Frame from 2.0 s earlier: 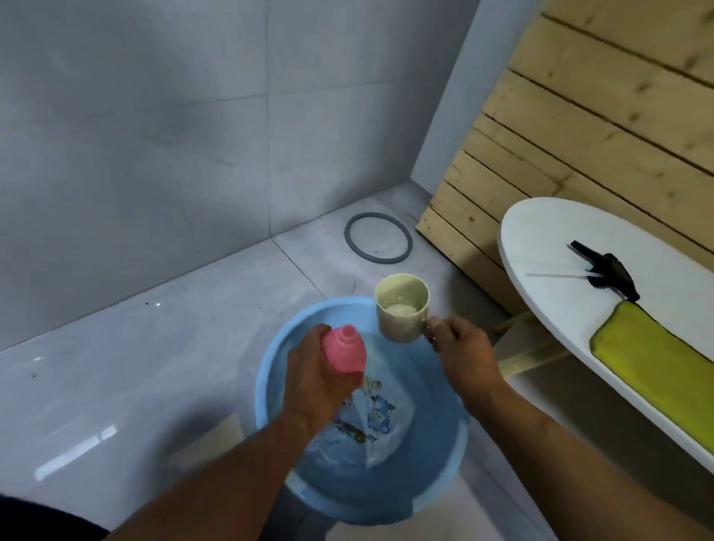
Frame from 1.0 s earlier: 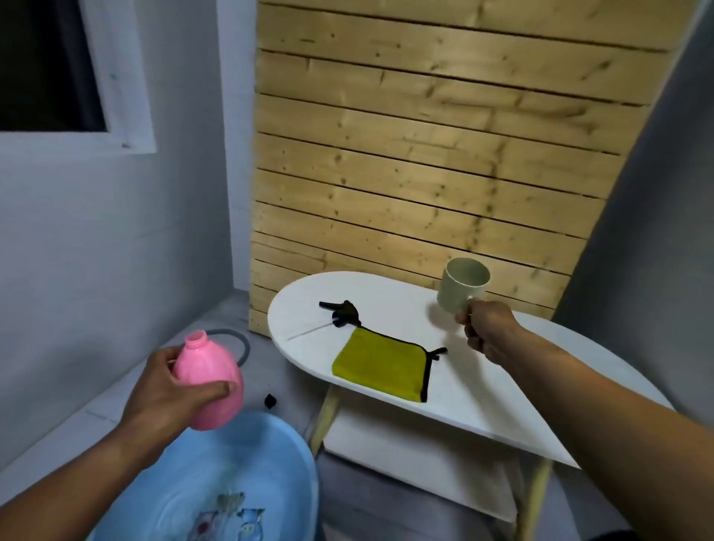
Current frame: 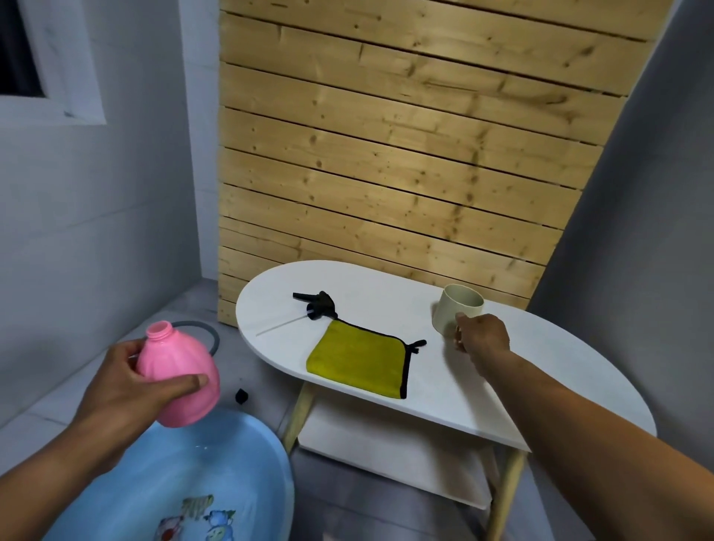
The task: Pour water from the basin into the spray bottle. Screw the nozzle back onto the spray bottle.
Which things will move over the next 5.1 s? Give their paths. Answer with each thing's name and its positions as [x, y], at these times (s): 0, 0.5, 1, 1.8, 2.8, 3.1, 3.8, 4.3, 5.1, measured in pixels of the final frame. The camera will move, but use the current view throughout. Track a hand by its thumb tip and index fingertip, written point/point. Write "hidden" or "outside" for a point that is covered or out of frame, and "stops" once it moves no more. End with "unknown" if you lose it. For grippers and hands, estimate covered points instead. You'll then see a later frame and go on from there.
pink spray bottle: [178, 376] [174, 373] [170, 375] [153, 385] [132, 401] [127, 405] [131, 398] [140, 398] [139, 394]
black trigger spray nozzle: [319, 305] [319, 305] [319, 305] [308, 303] [148, 215] [132, 207] [111, 327] [112, 315] [129, 313]
left hand: [213, 389]/[175, 344] [201, 385]/[168, 342] [197, 387]/[163, 342] [180, 400]/[136, 350] [159, 414]/[113, 361] [154, 418]/[109, 366] [164, 408]/[124, 365] [167, 407]/[123, 357] [165, 398]/[118, 350]
right hand: [458, 314]/[457, 328] [481, 324]/[478, 319] [482, 319]/[503, 297] [290, 296]/[309, 309] [122, 257]/[152, 213] [103, 249]/[131, 198] [104, 364]/[104, 319] [71, 371]/[93, 309] [97, 362]/[147, 266]

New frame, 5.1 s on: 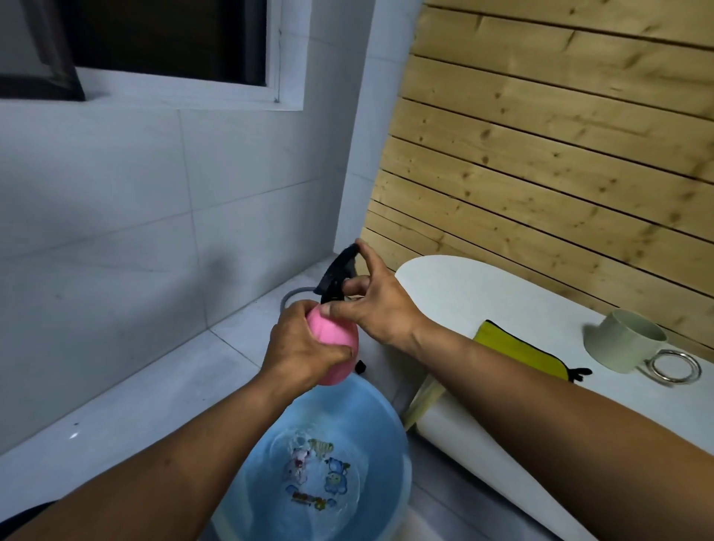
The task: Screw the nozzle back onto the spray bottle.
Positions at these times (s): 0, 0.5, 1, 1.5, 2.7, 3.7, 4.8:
pink spray bottle: [334, 342] [324, 333] [331, 319] [334, 308] [445, 285] [453, 302] [462, 304]
black trigger spray nozzle: [337, 274] [323, 267] [334, 250] [348, 233] [470, 218] [485, 240] [494, 243]
left hand: [354, 352]/[321, 302] [349, 334]/[314, 299] [362, 329]/[318, 279] [358, 338]/[329, 279] [479, 308]/[426, 260] [477, 314]/[448, 264] [487, 320]/[472, 270]
right hand: [321, 309]/[359, 237] [314, 318]/[336, 283] [315, 310]/[323, 279] [330, 289]/[332, 260] [461, 241]/[454, 237] [475, 261]/[470, 253] [482, 267]/[479, 257]

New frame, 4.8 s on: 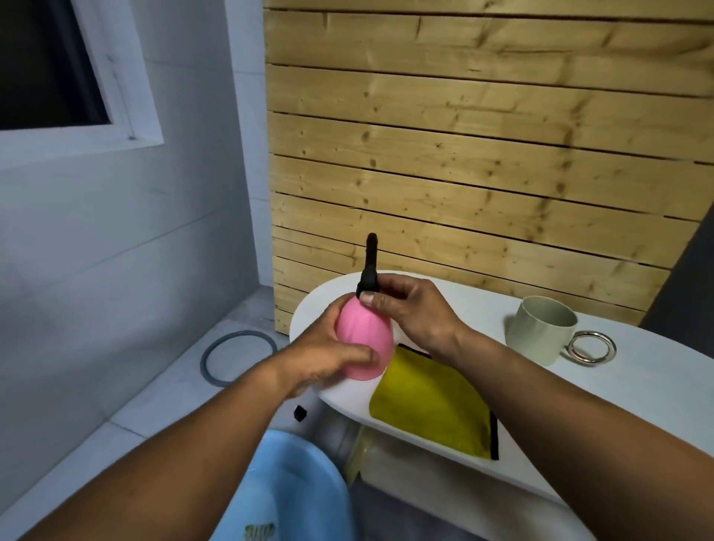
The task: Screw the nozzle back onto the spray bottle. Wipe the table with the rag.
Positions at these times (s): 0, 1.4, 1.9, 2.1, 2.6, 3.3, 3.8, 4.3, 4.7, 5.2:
pink spray bottle: [364, 337] [468, 309] stops
black trigger spray nozzle: [369, 267] [480, 243] [473, 249] stops
yellow rag with black trim: [434, 400] [434, 400] [434, 400] [444, 393] [430, 376] [380, 383] [479, 402] [445, 401] [566, 437] [443, 417]
left hand: [383, 358]/[363, 297] [492, 325]/[459, 275] [490, 323]/[453, 279] [493, 329]/[450, 278] [337, 311]/[344, 303] [323, 309]/[334, 296] [360, 320]/[376, 309] [448, 411]/[434, 361] [573, 446]/[554, 396] [444, 438]/[440, 387]
right hand: [363, 297]/[361, 283] [414, 393]/[419, 391] [405, 399]/[410, 396] [398, 395]/[405, 353] [397, 369]/[404, 367] [355, 391]/[345, 359] [436, 397]/[436, 373] [450, 398]/[443, 363] [596, 438]/[557, 382] [454, 429]/[443, 379]

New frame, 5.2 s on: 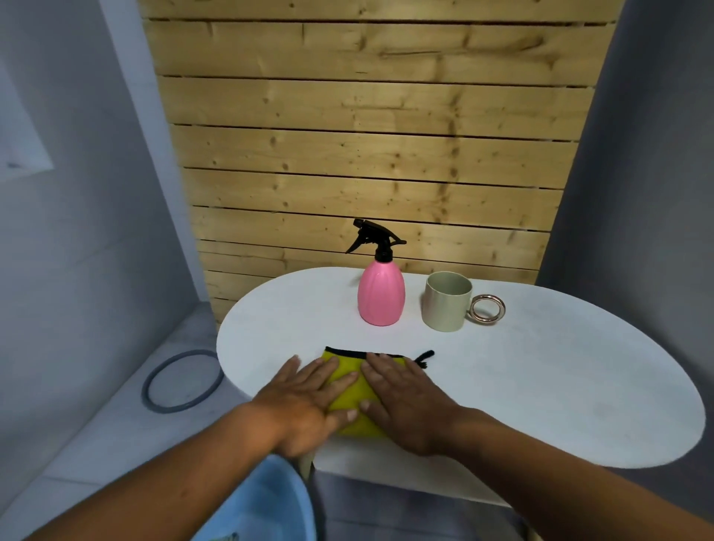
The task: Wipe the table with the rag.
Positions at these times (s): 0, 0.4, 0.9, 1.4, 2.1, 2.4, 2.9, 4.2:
pink spray bottle: [382, 293] [382, 293] [382, 293] [369, 260] [381, 292] [390, 294] [383, 294] [383, 294]
black trigger spray nozzle: [377, 236] [377, 236] [377, 236] [353, 199] [374, 229] [382, 237] stops
yellow rag with black trim: [357, 393] [357, 394] [349, 373] [360, 330] [367, 382] [363, 388] [357, 390] [356, 378]
left hand: [360, 411]/[359, 367] [346, 362]/[347, 334] [394, 300]/[359, 265] [392, 250]/[370, 220] [408, 285]/[385, 251] [414, 288]/[391, 257] [366, 314]/[355, 290] [343, 398]/[353, 353]
right hand: [364, 401]/[362, 359] [375, 391]/[373, 358] [331, 380]/[330, 362] [336, 337]/[334, 317] [352, 384]/[337, 385] [353, 387]/[337, 389] [359, 385]/[356, 371] [367, 430]/[366, 371]

